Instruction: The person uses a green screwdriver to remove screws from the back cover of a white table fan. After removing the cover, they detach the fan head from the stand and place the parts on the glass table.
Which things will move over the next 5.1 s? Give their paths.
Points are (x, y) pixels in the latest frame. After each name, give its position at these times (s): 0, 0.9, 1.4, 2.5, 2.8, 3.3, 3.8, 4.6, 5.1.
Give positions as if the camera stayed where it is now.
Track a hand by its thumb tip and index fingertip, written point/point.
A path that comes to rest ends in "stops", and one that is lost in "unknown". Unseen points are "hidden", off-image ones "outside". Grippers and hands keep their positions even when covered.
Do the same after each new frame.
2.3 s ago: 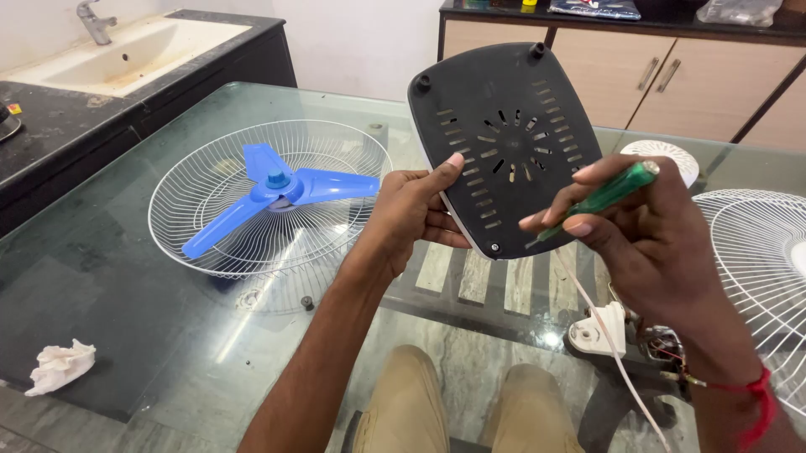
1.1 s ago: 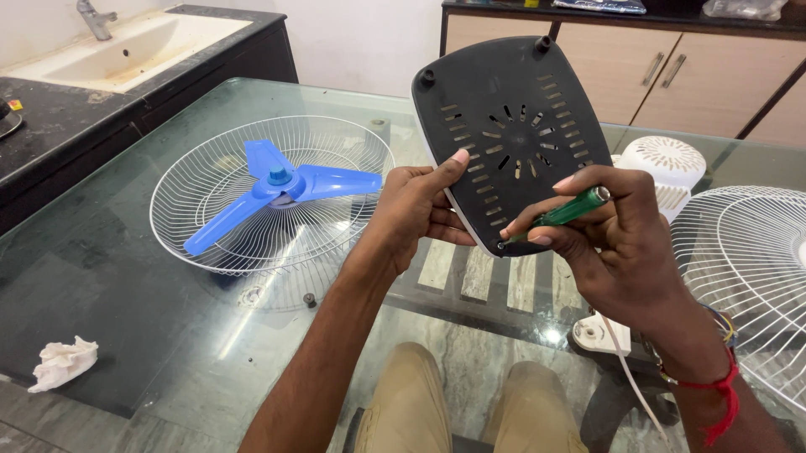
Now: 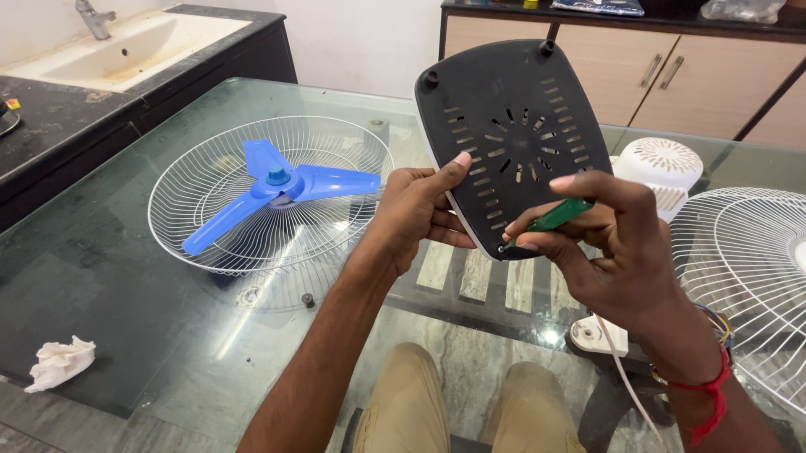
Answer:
black and white fan base: (511, 148) (511, 148) (513, 146) (526, 159) stops
green screwdriver: (549, 220) (543, 229) (543, 232) (549, 249) (550, 248) (550, 248) (550, 247) (545, 246) (545, 239)
right hand: (528, 235)/(564, 179) (542, 250)/(585, 193) (533, 261)/(574, 219) (557, 273)/(585, 233) (551, 267)/(580, 233) (558, 270)/(587, 237) (564, 263)/(589, 236) (552, 266)/(577, 233) (547, 264)/(580, 222)

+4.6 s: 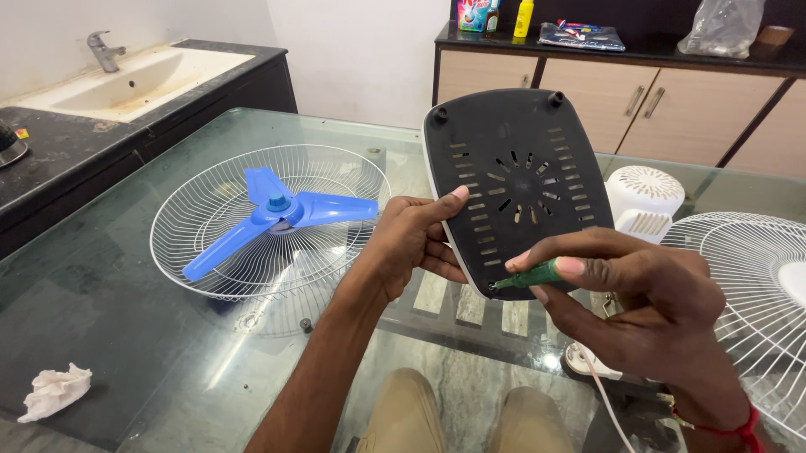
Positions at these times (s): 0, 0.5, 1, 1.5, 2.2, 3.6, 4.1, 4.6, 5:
right hand: (541, 294)/(562, 264) (536, 292)/(564, 253) (530, 301)/(553, 257) (535, 294)/(563, 246) (534, 295)/(567, 244) (529, 300)/(548, 262) (541, 286)/(568, 248) (552, 285)/(569, 250) (525, 306)/(550, 268)

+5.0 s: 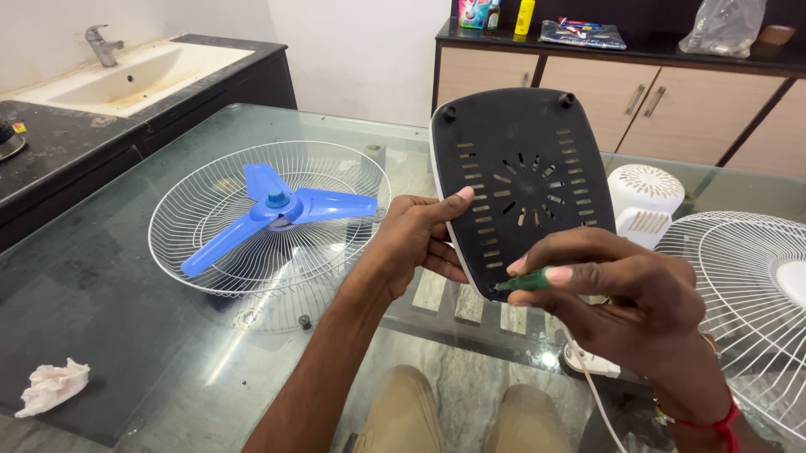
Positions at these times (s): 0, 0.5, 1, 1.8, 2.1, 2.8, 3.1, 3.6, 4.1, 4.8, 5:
right hand: (526, 304)/(552, 267) (536, 299)/(553, 272) (534, 306)/(557, 275) (530, 304)/(546, 267) (523, 301)/(545, 266) (518, 300)/(548, 260) (534, 293)/(550, 266) (528, 301)/(548, 263) (533, 296)/(551, 267) (548, 295)/(553, 275) (541, 297)/(548, 270)

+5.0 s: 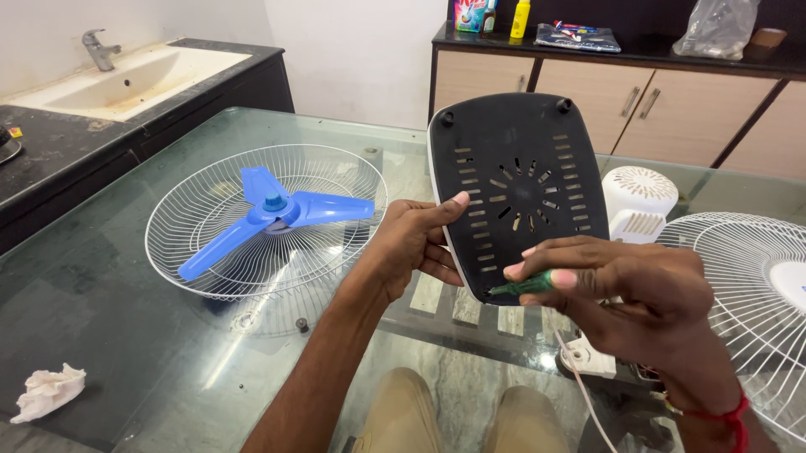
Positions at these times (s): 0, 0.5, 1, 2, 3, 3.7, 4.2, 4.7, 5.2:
green screwdriver: (529, 286) (530, 289) (535, 286) (532, 277) (506, 301) stops
left hand: (462, 195)/(471, 231) (463, 195)/(471, 233) (462, 196)/(472, 232) (465, 196)/(472, 232) (471, 204)/(474, 237) stops
right hand: (537, 299)/(543, 272) (542, 301)/(552, 278) (549, 295)/(548, 280) (540, 296)/(556, 265) (575, 342)/(531, 301) (573, 339)/(533, 300) (578, 335)/(536, 299) (581, 338)/(534, 300) (562, 341)/(538, 297)

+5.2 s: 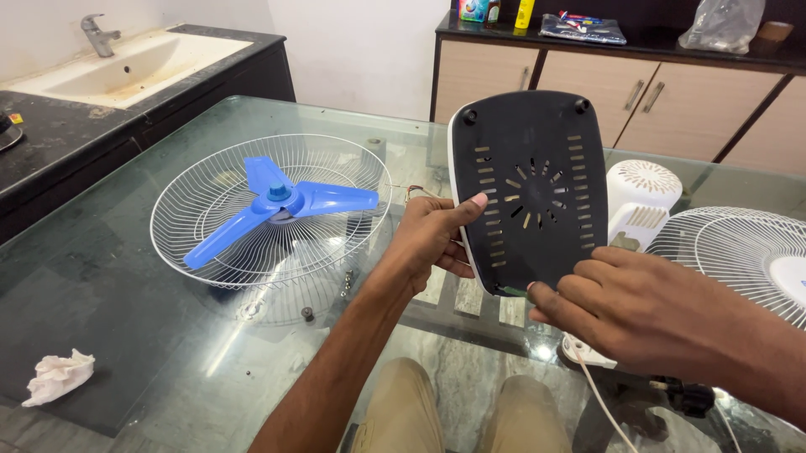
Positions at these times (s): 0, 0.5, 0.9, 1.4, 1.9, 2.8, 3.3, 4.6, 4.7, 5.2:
black and white fan base: (530, 193) (530, 193) (529, 192) (523, 192) (527, 192) (518, 191) (504, 200) (465, 234) stops
green screwdriver: (516, 292) (514, 292) (518, 293) (521, 294) (510, 291) (510, 288) (575, 219) (512, 256) (508, 259) (514, 260)
left hand: (481, 197)/(484, 228) (482, 198)/(486, 226) (482, 197)/(485, 227) (478, 197)/(485, 225) (482, 197)/(485, 226) (475, 197)/(477, 222) (445, 194)/(447, 214) (406, 245)/(400, 229) (402, 249)/(397, 231) (329, 291)/(317, 290)
right hand: (568, 331)/(545, 288) (580, 325)/(541, 288) (557, 333)/(545, 291) (546, 331)/(552, 292) (570, 333)/(542, 287) (556, 317)/(535, 281) (604, 220)/(590, 226) (529, 253)/(523, 253) (525, 256)/(519, 256) (536, 259)/(531, 264)

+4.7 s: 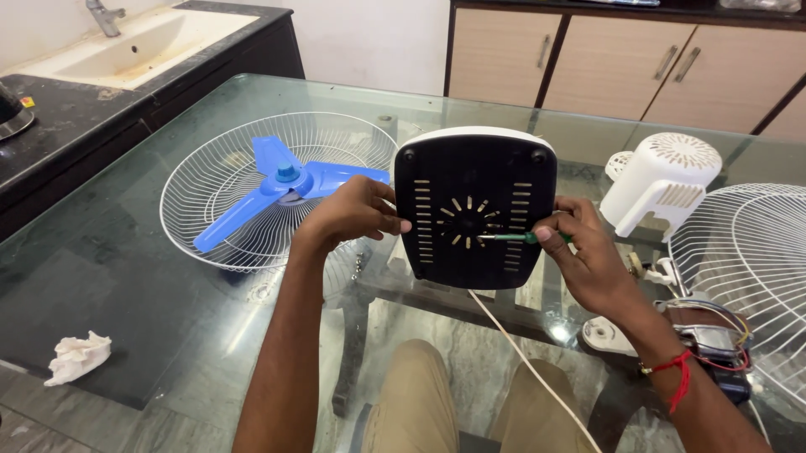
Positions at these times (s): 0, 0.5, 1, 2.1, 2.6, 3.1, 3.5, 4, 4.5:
green screwdriver: (521, 237) (528, 238) (525, 239) (577, 254) (564, 271) (560, 257) (571, 240) (576, 244) (594, 231)
small black rubber foot: (314, 295) (314, 295) hidden hidden (520, 241) (528, 246) (547, 239) (552, 250) (565, 231)
left hand: (411, 227)/(406, 209) (338, 271)/(325, 269) (324, 301)/(319, 290) (487, 246)/(487, 228) (517, 243)/(527, 235) (521, 240)/(531, 210) (513, 234)/(515, 199) (463, 210)/(388, 152) (500, 201)/(474, 173)
right hand: (539, 233)/(534, 234) (552, 236)/(546, 242) (548, 235)/(545, 242) (547, 247)/(544, 264) (516, 269)/(516, 240) (529, 260)/(531, 235) (540, 248)/(544, 234) (546, 260)/(543, 248) (558, 243)/(564, 232)

